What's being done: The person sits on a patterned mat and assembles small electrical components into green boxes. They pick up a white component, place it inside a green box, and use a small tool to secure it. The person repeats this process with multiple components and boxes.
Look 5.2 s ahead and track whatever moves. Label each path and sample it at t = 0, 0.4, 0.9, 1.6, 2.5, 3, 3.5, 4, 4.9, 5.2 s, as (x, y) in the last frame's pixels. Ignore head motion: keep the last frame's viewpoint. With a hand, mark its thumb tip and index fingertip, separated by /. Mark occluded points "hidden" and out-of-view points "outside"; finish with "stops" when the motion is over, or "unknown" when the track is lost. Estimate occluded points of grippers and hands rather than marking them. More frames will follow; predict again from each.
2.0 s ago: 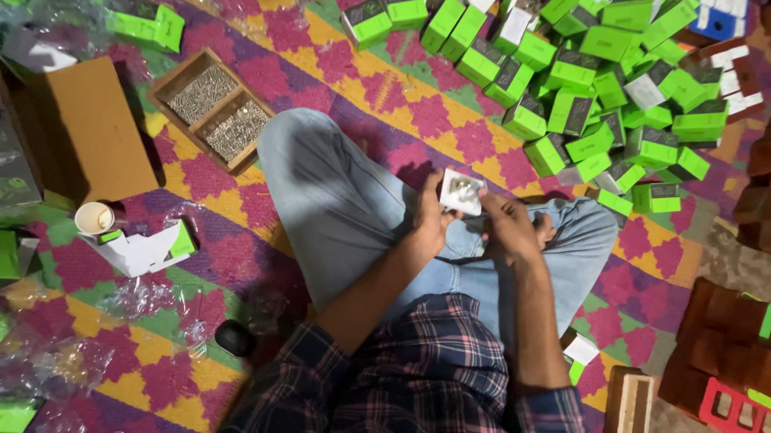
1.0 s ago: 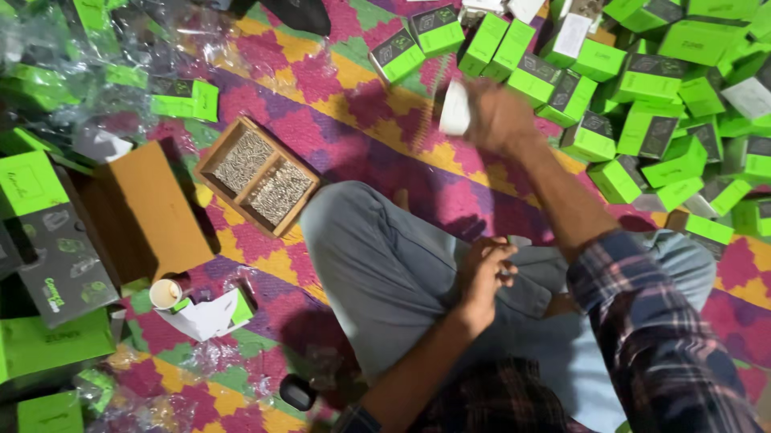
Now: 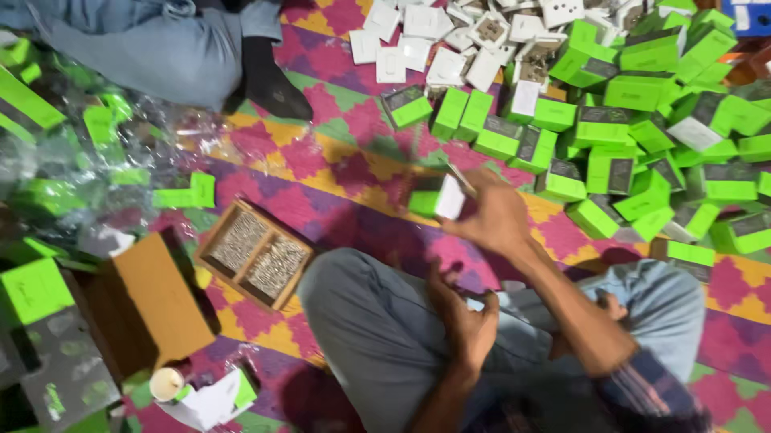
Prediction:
small green and black box: (435, 197) (521, 289) (516, 316) (504, 298) (514, 286) (535, 281) (532, 272) (546, 269) (261, 157) (226, 186)
white switch in plastic wrap: hidden hidden hidden hidden (539, 321) (561, 318) hidden hidden hidden (495, 321)
small screwdriver: (460, 179) (586, 292) (587, 316) (566, 307) hidden hidden hidden hidden hidden hidden
left hand: (489, 289)/(437, 256) (519, 308)/(540, 284) (524, 343)/(539, 326) (533, 309)/(523, 303) (522, 312)/(519, 309) (531, 329)/(539, 303) (496, 275)/(518, 279) (492, 263)/(517, 265) (487, 267)/(494, 273) (456, 256)/(460, 255)
right hand: (444, 222)/(455, 174) (546, 333)/(567, 317) (567, 341)/(583, 319) (545, 327)/(544, 301) (571, 324)/(559, 302) (592, 312)/(560, 310) (553, 330)/(598, 291) (543, 345)/(598, 309) (466, 429)/(460, 370) (452, 390)/(458, 350)

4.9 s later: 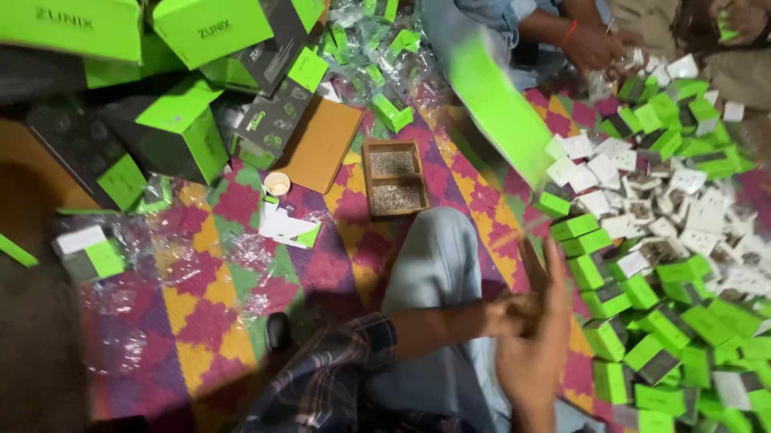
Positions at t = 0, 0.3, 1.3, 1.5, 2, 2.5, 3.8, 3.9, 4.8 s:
small green and black box: (500, 108) (464, 101) (359, 82) stops
small green and black box: (589, 269) (589, 269) (589, 269) (589, 269) (605, 264) (576, 307) (566, 341) stops
white switch in plastic wrap: hidden (533, 326) (618, 276) hidden hidden hidden hidden hidden hidden
small screwdriver: hidden hidden hidden hidden hidden (612, 325) (575, 367) (577, 366) (580, 371)
left hand: (536, 309)/(535, 318) (526, 282)/(527, 285) (523, 298)/(522, 294) (528, 292)/(525, 288) (533, 299)/(533, 294) (583, 322)/(581, 290) (565, 347)/(596, 340) (563, 346)/(595, 340) (559, 348)/(594, 345)
right hand: (519, 318)/(560, 282) (506, 309)/(533, 293) (633, 295)/(634, 307) (626, 271)/(646, 273) (595, 275)/(639, 268) (570, 333)/(616, 319) (573, 376)/(575, 373) (575, 376)/(579, 372) (580, 380)/(584, 376)

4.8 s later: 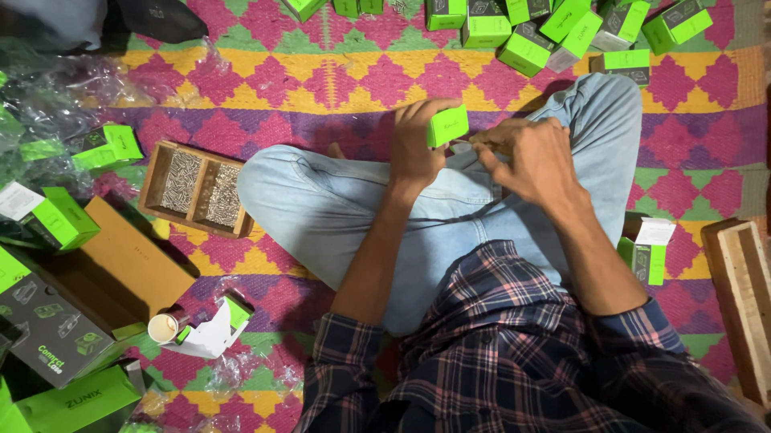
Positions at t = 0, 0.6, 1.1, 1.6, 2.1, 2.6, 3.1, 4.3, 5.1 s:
small green and black box: (447, 126) (446, 122) (458, 161) (462, 155) (460, 146) (464, 150) stops
small screwdriver: (472, 142) (474, 139) (467, 115) (494, 137) (489, 127) (486, 132) (488, 133) (482, 134) (482, 142)
left hand: (446, 138)/(456, 104) (453, 140)/(450, 104) (469, 167)/(461, 126) (472, 167)/(474, 138) (475, 173)/(461, 117) (485, 172)/(465, 117) (493, 175)/(479, 127) (490, 179)/(479, 131) (488, 176)/(480, 136)
right hand: (480, 150)/(479, 138) (477, 151)/(475, 140) (483, 124)/(484, 116) (484, 157)/(479, 135) (478, 144)/(477, 130) (469, 150)/(474, 134) (470, 148)/(471, 136) (469, 148)/(471, 135) (471, 160)/(475, 134)

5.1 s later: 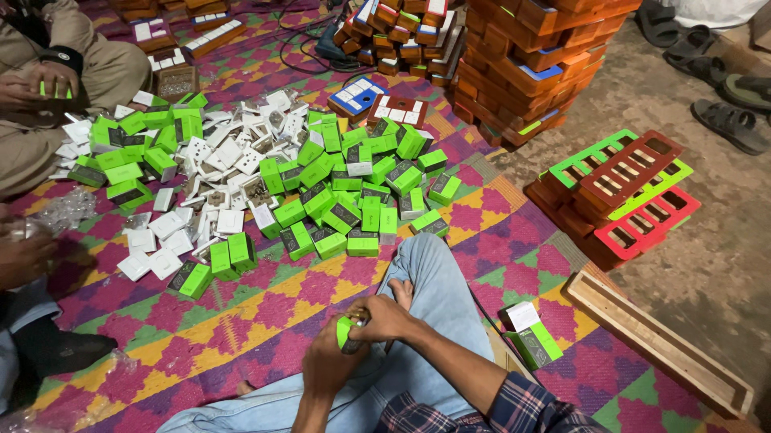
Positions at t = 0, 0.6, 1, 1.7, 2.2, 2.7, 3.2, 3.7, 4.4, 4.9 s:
small green and black box: (348, 332) (351, 331) (351, 331) (353, 332) (356, 329) (348, 331) (341, 336) (339, 324) (331, 326) (333, 325)
left hand: (368, 341)/(348, 317) (369, 344)/(346, 313) (370, 346)/(344, 312) (372, 345)/(350, 321) (371, 349)/(350, 318) (364, 344)/(346, 313) (343, 334)/(330, 318) (334, 325)/(323, 322) (303, 327)/(318, 310) (305, 325)/(321, 303)
right hand: (356, 336)/(353, 315) (357, 339)/(353, 317) (356, 339)/(352, 317) (356, 348)/(356, 322) (354, 329)/(350, 318) (357, 329)/(356, 316) (345, 309)/(346, 318) (335, 326)/(340, 324) (359, 320)/(346, 299) (357, 316)/(349, 317)

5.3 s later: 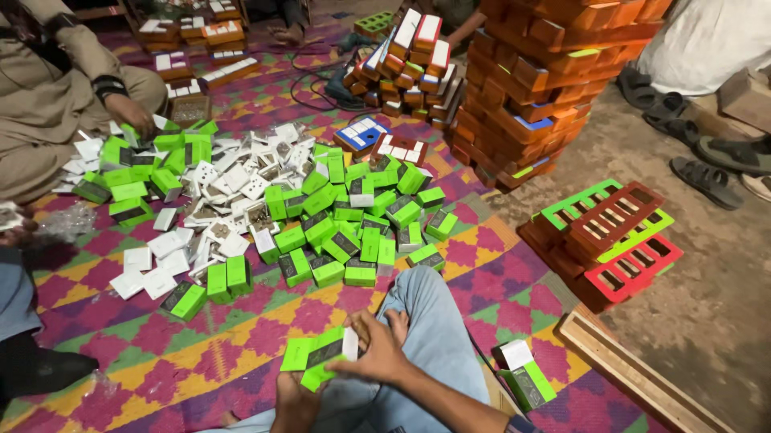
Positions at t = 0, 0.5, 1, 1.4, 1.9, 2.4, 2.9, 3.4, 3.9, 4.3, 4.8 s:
small green and black box: (319, 355) (315, 343) (320, 357) (396, 299) outside hidden hidden hidden hidden hidden hidden
white switch in plastic wrap: hidden hidden hidden (311, 379) (317, 380) (318, 343) (308, 338) hidden hidden hidden hidden
green box with open white flap: (525, 376) (525, 376) (525, 376) (525, 376) (525, 376) (525, 376) (525, 376) (525, 376) (525, 361) (477, 284) (321, 346)
left hand: (303, 356)/(314, 343) (297, 342)/(318, 329) (289, 344)/(315, 332) (296, 355)/(311, 346) (302, 352)/(308, 346) (300, 347)/(286, 340) (292, 349)/(275, 348) (276, 370)/(274, 363) (337, 345)/(335, 345) (344, 351)/(344, 354) (320, 351)/(330, 347)
right hand: (331, 365)/(350, 323) (320, 371)/(338, 323) (315, 380)/(324, 340) (414, 290)/(404, 295) outside/(138, 420) (306, 350)/(313, 335) (310, 326)/(318, 333) (426, 272)/(434, 275) (514, 349)/(533, 326) (470, 286)/(489, 267) (341, 335)/(347, 316)

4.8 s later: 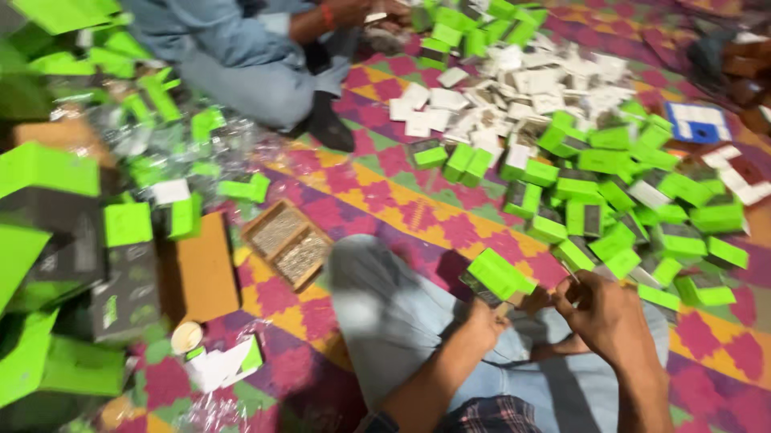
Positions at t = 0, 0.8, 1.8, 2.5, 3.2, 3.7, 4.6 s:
green box with open white flap: (496, 278) (458, 250) hidden hidden hidden hidden hidden
small green and black box: (573, 255) (573, 255) hidden (572, 248) (551, 247) (522, 284) (521, 304)
left hand: (488, 279)/(498, 284) (497, 306)/(496, 310) (500, 301)/(501, 304) (501, 292)/(501, 290) (498, 272)/(505, 272) (507, 283)/(507, 272) (521, 320)/(518, 284)
right hand: (553, 296)/(568, 286) (465, 276)/(477, 227) (481, 260)/(485, 231) (558, 265)/(593, 240) (533, 265)/(566, 239) (509, 302)/(528, 266) (515, 324)/(532, 293)

